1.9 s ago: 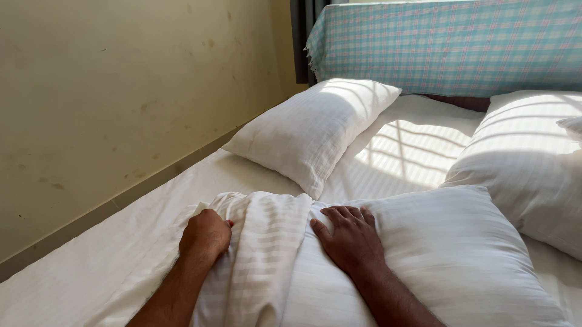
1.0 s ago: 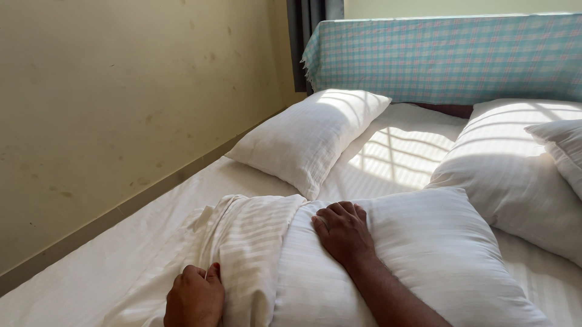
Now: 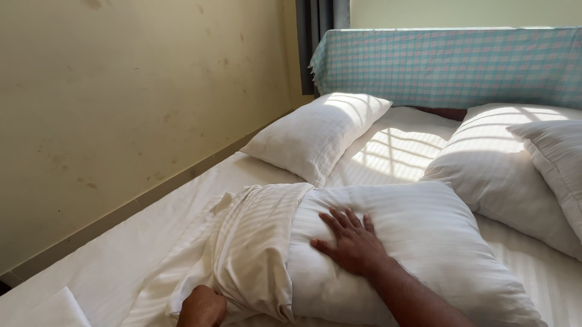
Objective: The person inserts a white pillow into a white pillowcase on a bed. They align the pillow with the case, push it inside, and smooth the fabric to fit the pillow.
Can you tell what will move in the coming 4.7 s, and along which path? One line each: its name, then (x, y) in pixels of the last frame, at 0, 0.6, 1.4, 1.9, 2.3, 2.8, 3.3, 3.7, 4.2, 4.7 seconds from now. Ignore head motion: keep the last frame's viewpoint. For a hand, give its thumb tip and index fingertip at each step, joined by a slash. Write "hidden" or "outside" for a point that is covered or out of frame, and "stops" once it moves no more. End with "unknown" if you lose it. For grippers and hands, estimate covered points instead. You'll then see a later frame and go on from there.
white pillow: (373, 253) (368, 251) (372, 256) (371, 252) (367, 252) (365, 252) (363, 248) (367, 249) (364, 246) (365, 237)
white striped pillowcase: (232, 254) (225, 257) (226, 262) (225, 256) (223, 253) (222, 251) (228, 243) (235, 238) (230, 239) (236, 229)
left hand: (223, 284)/(214, 296) (196, 297)/(187, 297) (209, 284)/(196, 283) (229, 280)/(216, 282) (277, 278)/(255, 270) (277, 268)/(252, 248) (285, 259)/(259, 240) (290, 260)/(262, 237) (288, 262)/(261, 236) (269, 215)/(258, 232)
right hand: (313, 243)/(324, 213) (309, 232)/(321, 210) (311, 229)/(322, 210) (312, 229)/(323, 209) (311, 230)/(323, 209) (312, 240)/(325, 212) (312, 259)/(324, 220) (346, 203)/(358, 189) (314, 195)/(326, 188) (315, 202)/(325, 196)

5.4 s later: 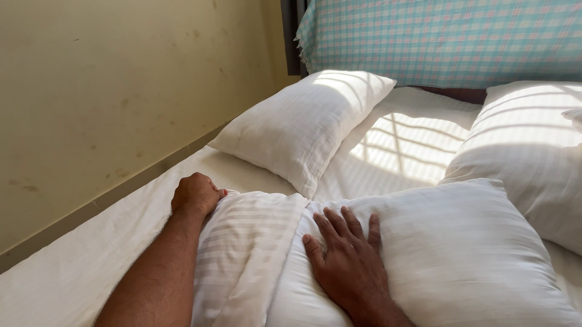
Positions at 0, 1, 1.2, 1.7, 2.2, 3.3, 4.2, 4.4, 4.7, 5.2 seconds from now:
white pillow: (387, 268) (379, 274) (380, 277) (390, 281) (389, 293) (408, 316) (407, 321) (410, 324) outside (407, 317)
white striped pillowcase: (238, 263) (228, 268) (225, 269) (222, 270) (207, 285) (190, 307) (187, 308) (186, 315) (184, 318) (180, 307)
left hand: (228, 194)/(215, 195) (205, 210)/(194, 217) (187, 199)/(174, 201) (205, 215)/(184, 231) (183, 253)/(167, 275) outside outside outside outside outside
right hand: (308, 237)/(319, 210) (306, 234)/(316, 212) (307, 234)/(318, 213) (312, 231)/(323, 213) (314, 228)/(325, 211) (387, 311)/(396, 250) outside/(338, 271) outside/(339, 267) outside/(340, 267) outside/(341, 267)

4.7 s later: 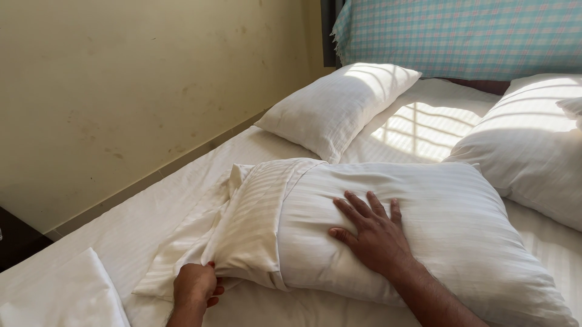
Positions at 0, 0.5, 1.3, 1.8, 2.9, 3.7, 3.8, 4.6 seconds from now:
white pillow: (380, 232) (375, 226) (352, 223) (347, 219) (340, 217) (344, 221) (343, 220) (328, 209)
white striped pillowcase: (235, 232) (231, 230) (224, 241) (224, 234) (224, 230) (224, 233) (224, 232) (226, 222)
left hand: (214, 261)/(219, 277) (177, 263)/(168, 268) (152, 235)/(137, 232) (144, 216)/(139, 215) (175, 203)/(173, 202) (145, 227)/(139, 228) (139, 227)/(133, 226) (162, 162)/(157, 160)
right hand: (331, 232)/(336, 198) (332, 233)/(337, 198) (330, 234)/(334, 197) (332, 238)/(335, 197) (329, 239)/(332, 198) (330, 243)/(333, 201) (329, 242)/(333, 201) (321, 240)/(323, 198)

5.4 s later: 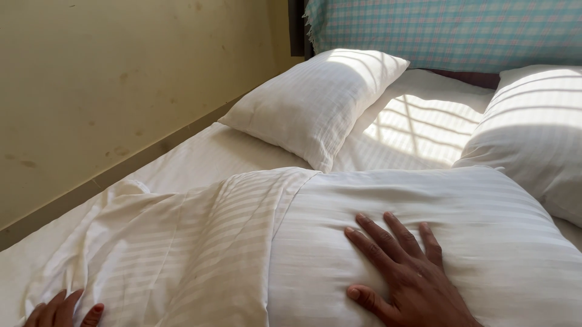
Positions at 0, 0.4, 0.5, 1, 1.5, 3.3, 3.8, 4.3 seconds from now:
white pillow: (377, 254) (399, 264) (412, 268) (408, 270) (387, 248) (419, 257) (440, 256) (461, 253)
white striped pillowcase: (177, 254) (180, 253) (180, 250) (178, 241) (187, 229) hidden hidden (263, 242)
left hand: (87, 296)/(62, 292) (87, 304)/(70, 302) unknown
right hand: (350, 290)/(351, 226) (379, 324)/(372, 249) outside/(384, 257) (516, 287)/(503, 234) (545, 226)/(523, 254) outside outside (466, 249)/(460, 218)

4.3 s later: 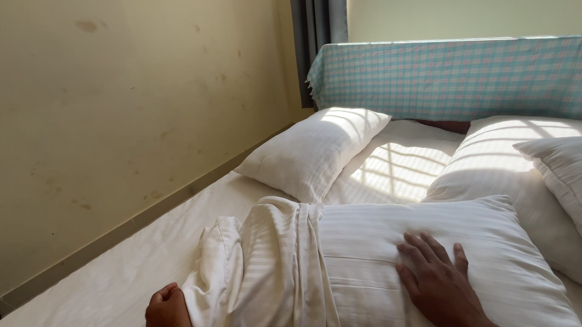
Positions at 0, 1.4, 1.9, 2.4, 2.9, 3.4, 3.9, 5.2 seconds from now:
white pillow: (400, 271) (397, 279) (375, 271) (356, 259) (347, 256) (349, 257) (359, 260) (410, 295)
white striped pillowcase: (259, 268) hidden (248, 282) (254, 278) (242, 273) (239, 273) (219, 282) (218, 294)
right hand: (401, 267)/(400, 244) (361, 289)/(367, 246) outside/(302, 295) (315, 322)/(303, 298) (311, 319)/(299, 294) (315, 318)/(300, 294) (321, 321)/(301, 291) outside/(400, 265)

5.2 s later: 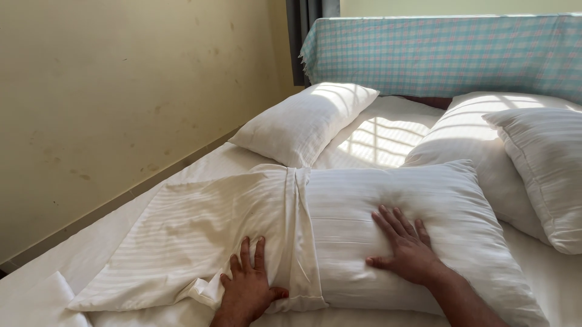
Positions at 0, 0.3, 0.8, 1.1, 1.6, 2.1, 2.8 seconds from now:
left hand: (289, 294)/(259, 238) (286, 294)/(258, 238) (264, 299)/(245, 291) (231, 299)/(229, 288) (251, 291)/(244, 286) (263, 269)/(240, 264) (272, 281)/(260, 274)
right hand: (366, 264)/(375, 213) (381, 293)/(378, 220) (365, 272)/(374, 211) (363, 270)/(376, 213) (328, 296)/(329, 230) (328, 287)/(328, 229) (327, 285)/(326, 228)

